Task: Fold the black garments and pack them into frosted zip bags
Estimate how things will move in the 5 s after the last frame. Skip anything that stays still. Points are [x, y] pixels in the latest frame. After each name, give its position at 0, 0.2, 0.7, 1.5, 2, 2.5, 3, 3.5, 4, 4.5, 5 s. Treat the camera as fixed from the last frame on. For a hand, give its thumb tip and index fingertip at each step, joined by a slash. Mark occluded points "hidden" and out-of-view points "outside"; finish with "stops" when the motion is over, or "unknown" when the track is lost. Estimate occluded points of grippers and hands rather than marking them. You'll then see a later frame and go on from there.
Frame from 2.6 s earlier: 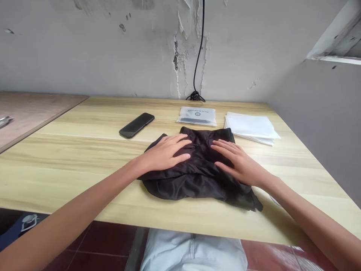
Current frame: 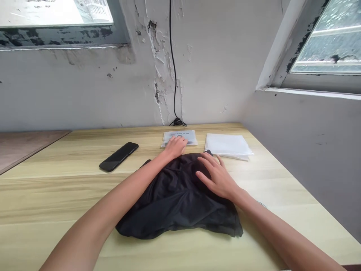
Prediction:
black fabric garment: hidden hidden hidden hidden hidden hidden hidden hidden hidden [219, 160] [206, 195]
frosted ROCKBROS zip bag: [180, 138] [183, 134] [204, 194] [186, 175] [181, 169] [176, 167] [180, 169] [186, 178] [184, 184] [214, 148] [234, 127]
left hand: [183, 146]/[187, 146] [185, 137]/[187, 138] [202, 155]/[200, 146] [186, 140]/[184, 147] [177, 132]/[176, 138] [171, 130]/[171, 136] [180, 130]/[179, 138] [196, 146]/[195, 153] [203, 154]/[205, 159] [196, 146]/[195, 148] [222, 124]/[220, 124]
right hand: [198, 172]/[196, 160] [205, 160]/[200, 153] [205, 171]/[199, 175] [207, 172]/[213, 181] [206, 176]/[214, 186] [205, 181]/[214, 193] [209, 175]/[203, 173] [197, 172]/[194, 166] [188, 196]/[185, 181] [216, 151]/[218, 145] [212, 189]/[206, 182]

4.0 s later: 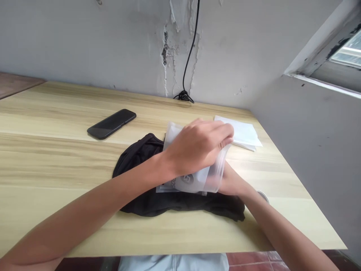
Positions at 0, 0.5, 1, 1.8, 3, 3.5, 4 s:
black fabric garment: hidden [234, 145] [215, 180] [217, 146] [194, 170] [186, 177] [185, 177]
frosted ROCKBROS zip bag: [193, 166] [230, 132] [251, 112] [239, 129] stops
left hand: [227, 136]/[227, 141] [211, 125]/[206, 127] [238, 106]/[236, 106] [230, 113]/[219, 119] [176, 172]/[172, 168] [129, 161]/[136, 154] [169, 155]/[169, 159]
right hand: [197, 179]/[194, 162] [235, 134]/[235, 128] [222, 175]/[216, 166] [230, 136]/[222, 139] [215, 172]/[207, 152] [235, 168]/[227, 154] [230, 180]/[223, 171]

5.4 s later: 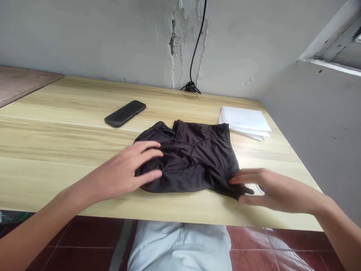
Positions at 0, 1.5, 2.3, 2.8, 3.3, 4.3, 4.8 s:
black fabric garment: [192, 160] [190, 156] [190, 157] [189, 156] [185, 159] [182, 168] [183, 168]
left hand: [157, 170]/[159, 154] [185, 165]/[188, 137] [184, 141]/[187, 135] [178, 138]/[179, 136] [173, 138]/[173, 131] [173, 135]/[173, 127] [177, 132]/[176, 130]
right hand: [241, 193]/[228, 182] [193, 166]/[194, 141] [199, 153]/[201, 135] [222, 136]/[218, 131] [222, 134]/[219, 132] [219, 139]/[218, 136] [219, 136]/[217, 129]

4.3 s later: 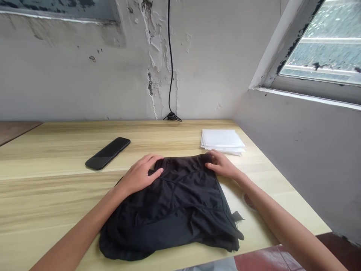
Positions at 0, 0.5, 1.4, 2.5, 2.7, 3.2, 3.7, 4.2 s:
black fabric garment: [176, 202] [177, 202] [176, 194] [184, 187] [183, 186] [177, 182] [171, 185] [191, 179]
left hand: [162, 168]/[163, 159] [166, 165]/[165, 162] [164, 160]/[167, 160] [139, 196]/[145, 190] [147, 184]/[152, 181] [162, 190]/[164, 169] [134, 185]/[128, 181] [183, 175]/[181, 175]
right hand: [206, 163]/[205, 160] [206, 161]/[203, 154] [213, 161]/[213, 161] [232, 187]/[232, 191] [223, 178]/[226, 176] [188, 188]/[184, 170] [196, 179]/[191, 165] [205, 168]/[200, 161]

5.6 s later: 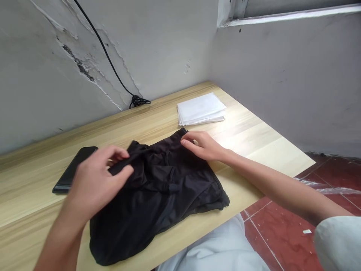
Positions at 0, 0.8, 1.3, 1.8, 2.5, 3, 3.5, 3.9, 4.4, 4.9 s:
black fabric garment: [161, 167] [166, 168] [161, 176] [162, 175] [159, 183] [167, 177] [160, 177] [147, 168] [143, 171] [151, 186]
frosted ROCKBROS zip bag: [201, 108] [200, 108] [200, 114] [199, 118] [137, 161] [162, 148] [155, 156] [148, 167] [153, 172] [158, 181]
left hand: [137, 168]/[135, 163] [159, 167]/[158, 150] [150, 168]/[142, 172] [156, 176]/[153, 163] [151, 188]/[152, 174] [158, 182]/[165, 168] [156, 169]/[160, 163] [136, 161]/[140, 155] [149, 177]/[148, 165] [146, 172]/[158, 165]
right hand: [183, 142]/[182, 147] [204, 122]/[200, 113] [200, 124]/[199, 123] [198, 130]/[200, 129] [173, 164]/[177, 166] [164, 157]/[169, 156] [156, 181]/[151, 182] [152, 203]/[140, 203] [160, 191]/[159, 176] [154, 185]/[160, 174]

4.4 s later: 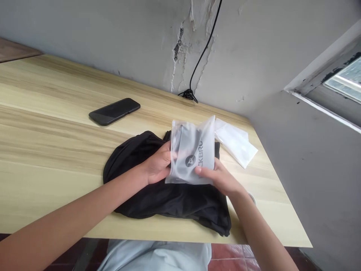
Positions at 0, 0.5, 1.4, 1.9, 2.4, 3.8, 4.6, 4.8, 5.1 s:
black fabric garment: [188, 147] [186, 162] hidden hidden hidden hidden hidden hidden hidden
frosted ROCKBROS zip bag: [192, 153] [189, 162] [199, 152] [187, 174] [184, 173] [195, 150] [173, 119] [182, 118] [187, 117]
left hand: [193, 154]/[192, 145] [196, 149]/[198, 150] [189, 152]/[190, 151] [187, 140]/[185, 145] [178, 134]/[174, 144] [188, 155]/[179, 150] [184, 127]/[182, 119] [194, 128]/[189, 119] [200, 127]/[195, 119]
right hand: [194, 170]/[190, 160] [191, 163]/[188, 159] [201, 155]/[199, 151] [225, 149]/[203, 152] [180, 131]/[183, 138] [184, 140]/[184, 131] [214, 147]/[210, 147] [216, 147]/[212, 145] [229, 145]/[226, 142]

